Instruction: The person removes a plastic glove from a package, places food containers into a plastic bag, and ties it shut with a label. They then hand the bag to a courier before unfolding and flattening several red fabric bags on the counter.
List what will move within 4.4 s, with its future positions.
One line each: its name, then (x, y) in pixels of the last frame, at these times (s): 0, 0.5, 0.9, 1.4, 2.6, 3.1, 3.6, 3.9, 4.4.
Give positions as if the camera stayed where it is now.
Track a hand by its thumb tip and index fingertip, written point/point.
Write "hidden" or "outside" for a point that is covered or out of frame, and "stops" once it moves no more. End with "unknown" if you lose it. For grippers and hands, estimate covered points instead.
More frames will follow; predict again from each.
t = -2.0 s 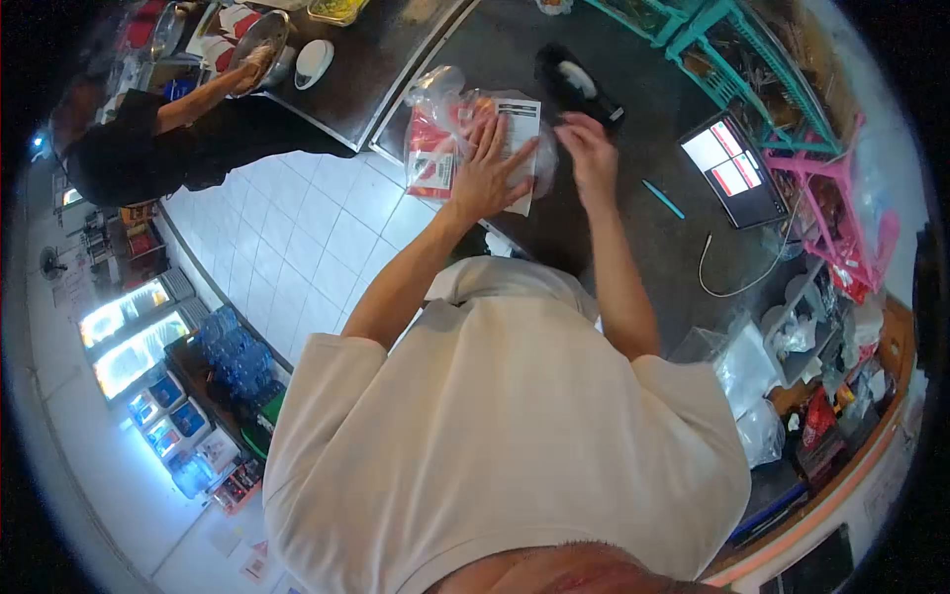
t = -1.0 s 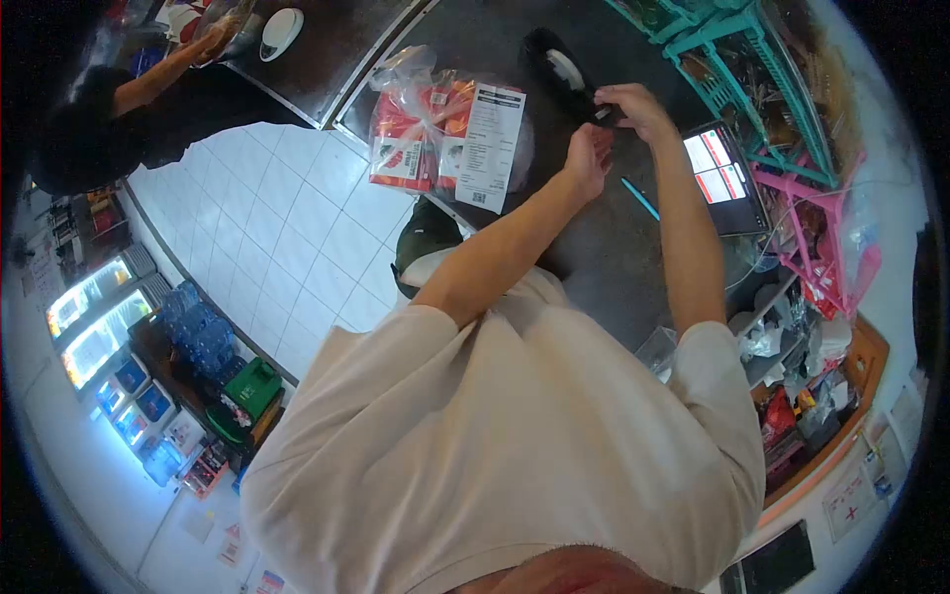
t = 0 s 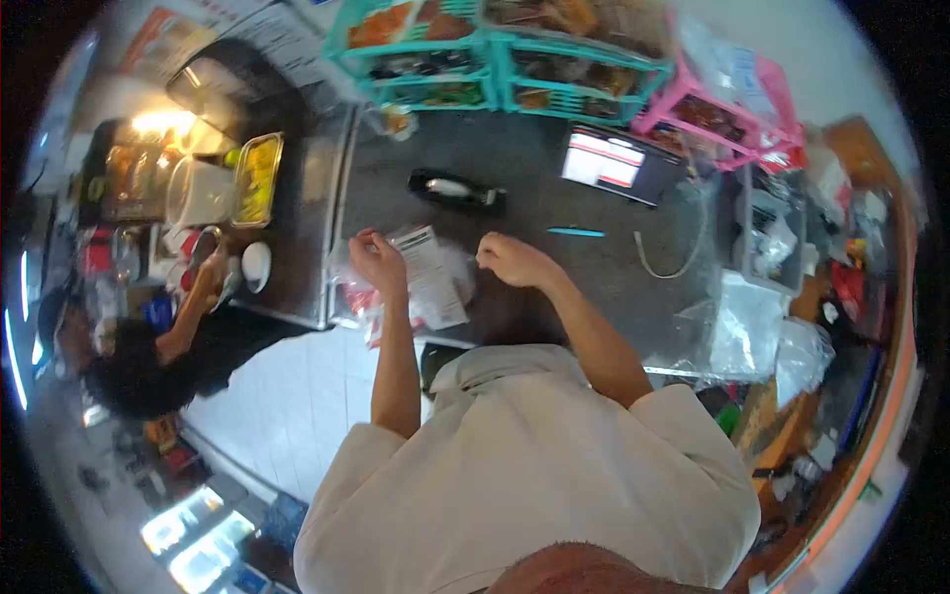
clear plastic bag of food containers with label: (408, 282) (403, 282) (408, 293) (581, 450) (846, 537) (863, 502) (865, 498) (867, 495) (898, 441)
left hand: (385, 234)/(382, 235) (355, 278)/(345, 277) (381, 302)/(378, 296) (540, 496)/(544, 489) unknown
right hand: (487, 258)/(490, 258) (493, 289)/(500, 285) (559, 464)/(563, 466) (551, 507)/(548, 504) (722, 543)/(723, 535) (733, 544)/(734, 537) (831, 553)/(834, 547) (851, 530)/(856, 518) unknown

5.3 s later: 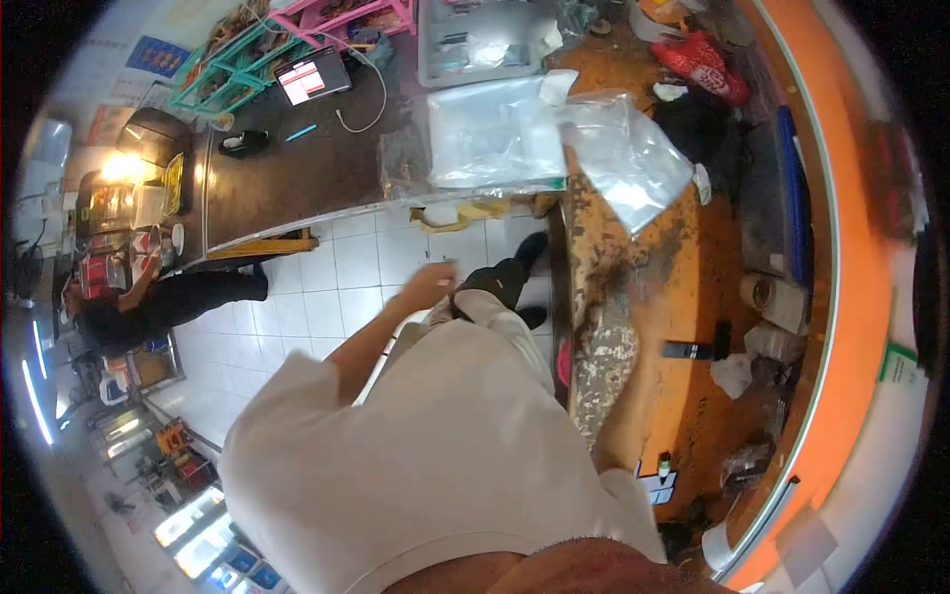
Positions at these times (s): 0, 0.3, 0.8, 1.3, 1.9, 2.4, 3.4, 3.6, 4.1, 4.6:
red fabric tote bag with white print: (701, 67) (701, 67) (701, 67) (701, 63) outside outside (364, 34) (308, 143) (267, 286) (236, 277)
left hand: (459, 282)/(461, 277) (316, 260)/(319, 259) (339, 295)/(343, 295) (361, 273)/(362, 275) (431, 59)/(433, 49) outside (316, 56)/(308, 60) (255, 176)/(251, 177) (280, 349)/(281, 354) (216, 303)/(216, 307)
right hand: (639, 290)/(651, 279) (424, 291)/(426, 280) (569, 87)/(570, 74) (693, 76)/(696, 66) outside outside outside (375, 81)/(373, 74) (328, 253)/(325, 250) (286, 290)/(286, 286)

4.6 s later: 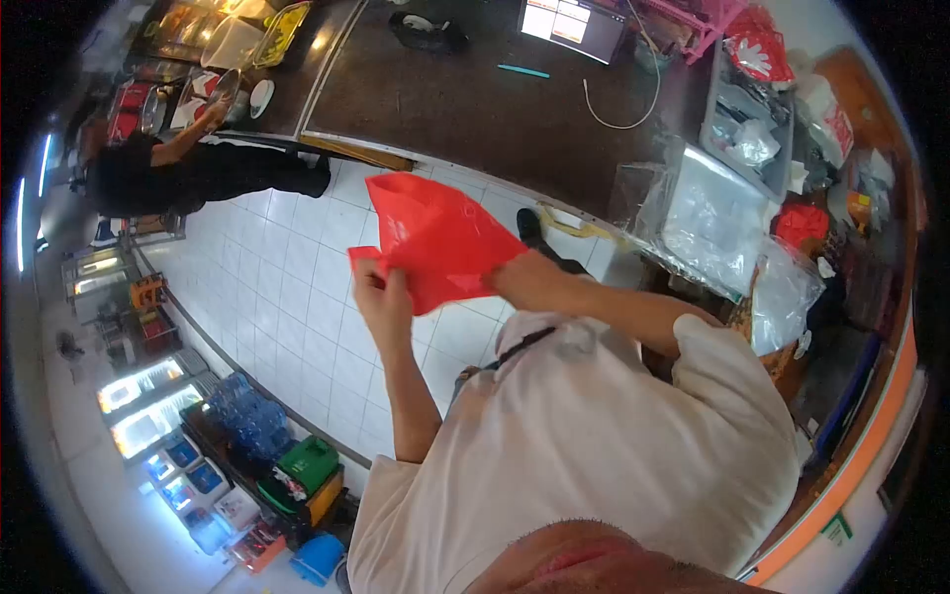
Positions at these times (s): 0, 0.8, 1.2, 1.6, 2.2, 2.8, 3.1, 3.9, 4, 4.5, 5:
red fabric tote bag with white print: (438, 242) (419, 115) (404, 112) (440, 104) (412, 103) (422, 96) (433, 103) (509, 124) (535, 132) (638, 154) (668, 178)
left hand: (390, 268)/(391, 275) (338, 111)/(346, 100) (331, 87)/(349, 82) (348, 71)/(348, 84) (332, 53)/(332, 45) (341, 35)/(335, 46) (346, 31)/(341, 45) outside outside (712, 99)/(686, 23) (781, 161)/(770, 147)
right hand: (497, 288)/(493, 279) (472, 79)/(465, 76) (416, 68)/(407, 59) (393, 98)/(396, 98) (374, 136)/(384, 136) (443, 77)/(446, 78) (452, 65)/(448, 73) (608, 158)/(605, 148) (641, 162)/(639, 151) (795, 220)/(802, 212) (834, 229)/(838, 226)

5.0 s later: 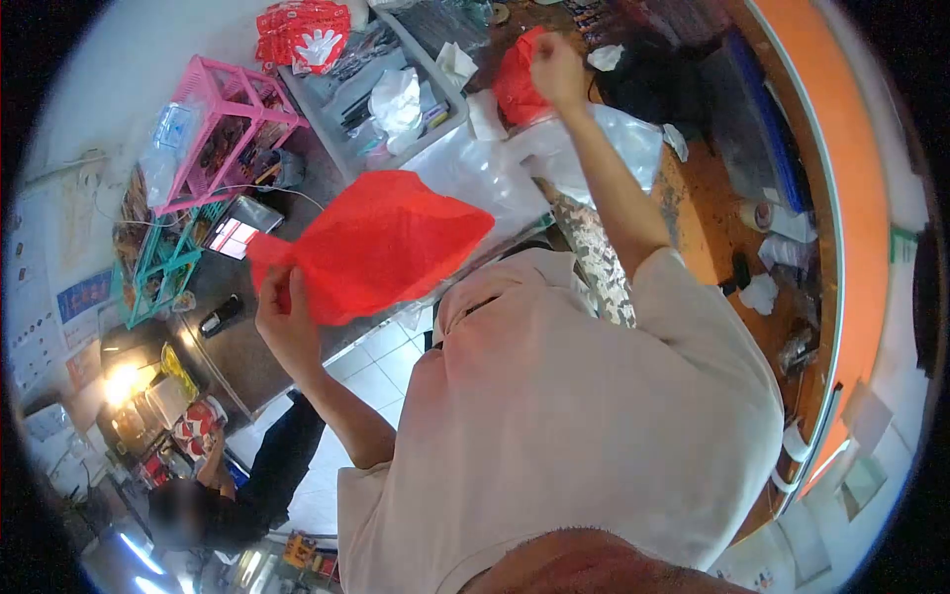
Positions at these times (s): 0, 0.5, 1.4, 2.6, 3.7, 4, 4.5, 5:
red fabric tote bag with white print: (378, 245) (450, 209) stops
crumpled red fabric tote bag: (522, 77) (503, 42) (467, 84) (396, 129) (374, 264) (382, 259) (382, 254) (379, 244)
left hand: (303, 269)/(295, 261) (411, 164)/(382, 142) (372, 122)/(361, 112) (269, 210)/(283, 205) (293, 291)/(287, 281) (300, 269)/(284, 262) (304, 268)/(294, 271) (310, 264)/(296, 263)
right hand: (523, 55)/(525, 43) (574, 7)/(574, 0) (544, 43)/(545, 20) (520, 78)/(502, 45) (361, 205)/(351, 192) (397, 231)/(399, 206) (404, 235)/(402, 197) (414, 157)/(419, 161)

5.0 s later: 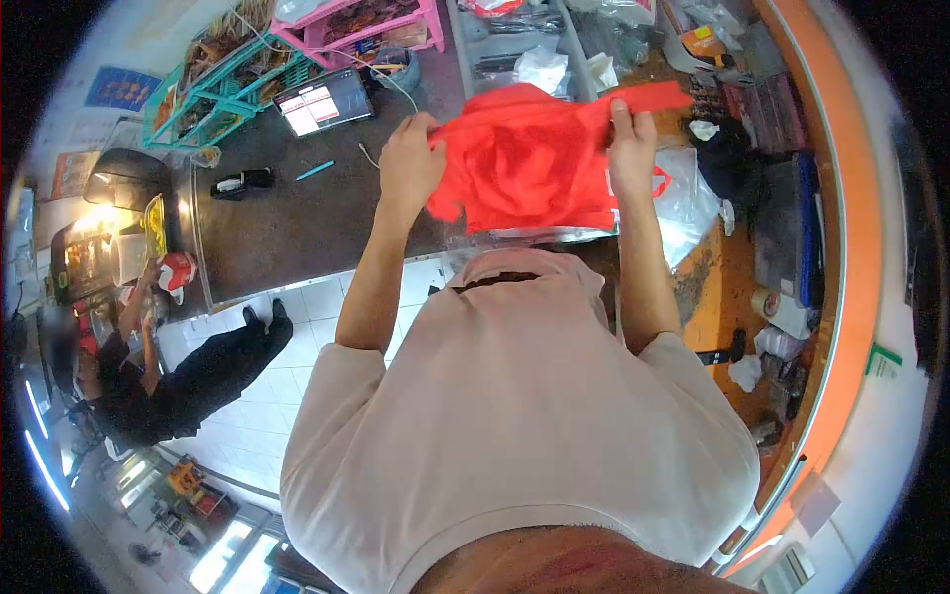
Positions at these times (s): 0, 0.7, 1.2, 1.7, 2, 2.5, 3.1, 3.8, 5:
red fabric tote bag with white print: (572, 221) (572, 221) (572, 221) (572, 221) (572, 221) (572, 221) (530, 174) (571, 153) (558, 147)
crumpled red fabric tote bag: (522, 156) (556, 104) (523, 71) (544, 153) (534, 153) (485, 156) (367, 196) (412, 161) (412, 161)
left hand: (450, 135)/(435, 127) (455, 57)/(456, 61) (389, 84)/(401, 80) (336, 120)/(321, 68) (348, 147)/(329, 82) (552, 175)/(537, 151) (269, 176)/(264, 178) (583, 140)/(564, 113) (526, 138)/(540, 123)
right hand: (609, 103)/(601, 111) (636, 59)/(630, 43) (608, 99)/(605, 91) (636, 94)/(627, 97) (640, 100)/(635, 103) (603, 115)/(599, 116) (588, 183)/(595, 180) (586, 152)/(585, 125) (589, 147)/(618, 117)

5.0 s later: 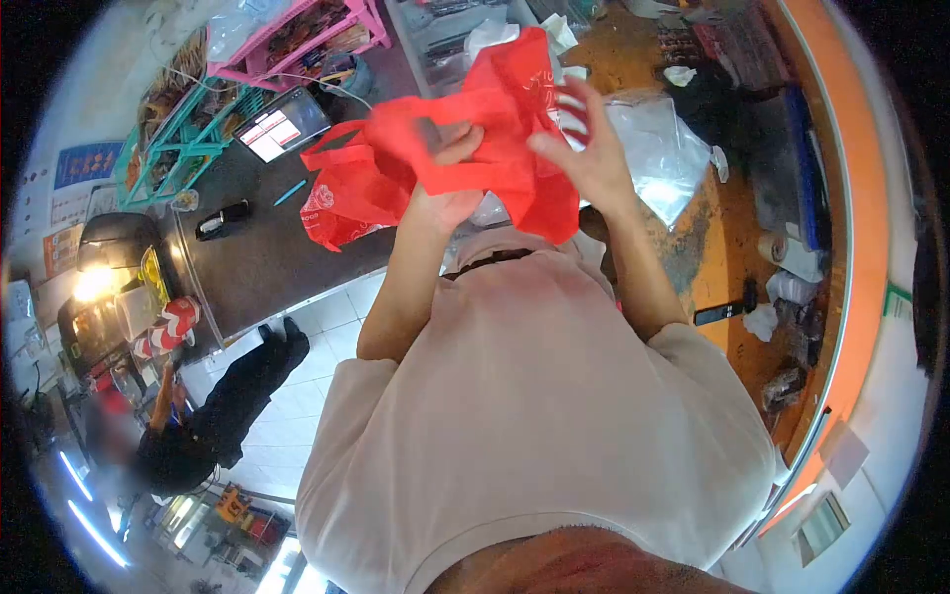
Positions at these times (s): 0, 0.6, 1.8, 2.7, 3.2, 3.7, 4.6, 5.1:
red fabric tote bag with white print: (505, 134) (548, 135) (578, 111) (729, 70) (736, 93) (736, 93) (745, 69) (738, 66)
crumpled red fabric tote bag: (353, 190) (353, 190) (356, 186) (736, 26) hidden hidden hidden hidden
left hand: (471, 130)/(485, 109) (456, 144)/(459, 126) (356, 200)/(338, 196) (519, 179)/(515, 153) (446, 293)/(445, 270) (430, 343)/(440, 324) (403, 307)/(406, 305) (418, 302)/(420, 300)
right hand: (540, 126)/(569, 84) (651, 134)/(649, 141) (631, 110)/(621, 94) (748, 80)/(764, 78) (579, 262)/(599, 240) (513, 366)/(521, 355) (713, 171)/(714, 163) (738, 129)/(743, 132)

